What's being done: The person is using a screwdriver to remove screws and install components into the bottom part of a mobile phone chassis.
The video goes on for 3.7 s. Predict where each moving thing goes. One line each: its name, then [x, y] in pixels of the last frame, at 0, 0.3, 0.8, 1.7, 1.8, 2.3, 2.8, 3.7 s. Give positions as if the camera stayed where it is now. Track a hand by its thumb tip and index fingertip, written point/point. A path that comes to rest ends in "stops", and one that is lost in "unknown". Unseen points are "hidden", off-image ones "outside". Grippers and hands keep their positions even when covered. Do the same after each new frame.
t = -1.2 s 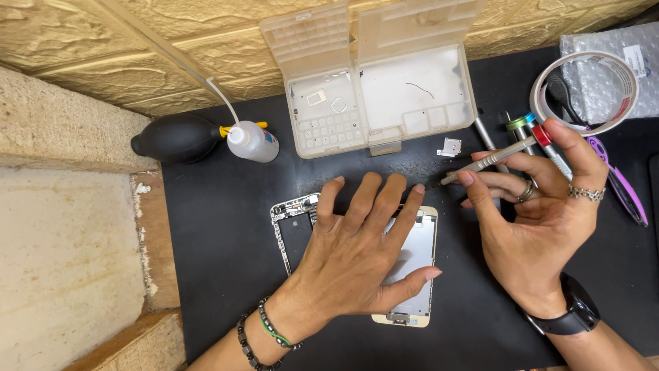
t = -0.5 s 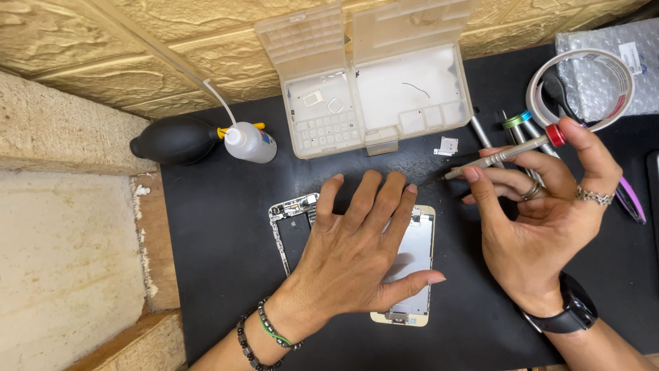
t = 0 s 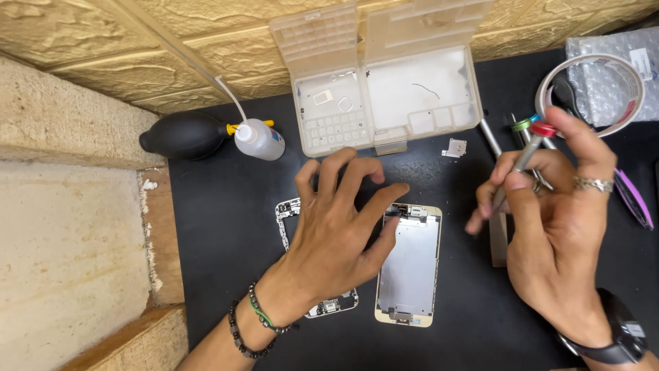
red-capped precision screwdriver: [518, 168] [481, 185] [462, 193] [456, 202] [456, 203] [474, 196] [514, 167] [502, 170]
small metal earpiece bracket: [416, 212] [416, 212] [416, 212] [414, 209] [415, 209] [424, 203] [459, 182] [462, 191]
left hand: [393, 214]/[402, 192] [395, 204]/[393, 195] [381, 198]/[381, 204] [385, 200]/[386, 196] [384, 200]/[385, 198] [381, 201]/[386, 197] [347, 199]/[382, 182] [341, 197]/[372, 166]
right hand: [516, 171]/[553, 117] [462, 199]/[467, 138] [427, 223]/[420, 198] [429, 220]/[424, 196] [431, 222]/[424, 197] [438, 211]/[435, 189] [476, 192]/[472, 167] [470, 205]/[469, 173]

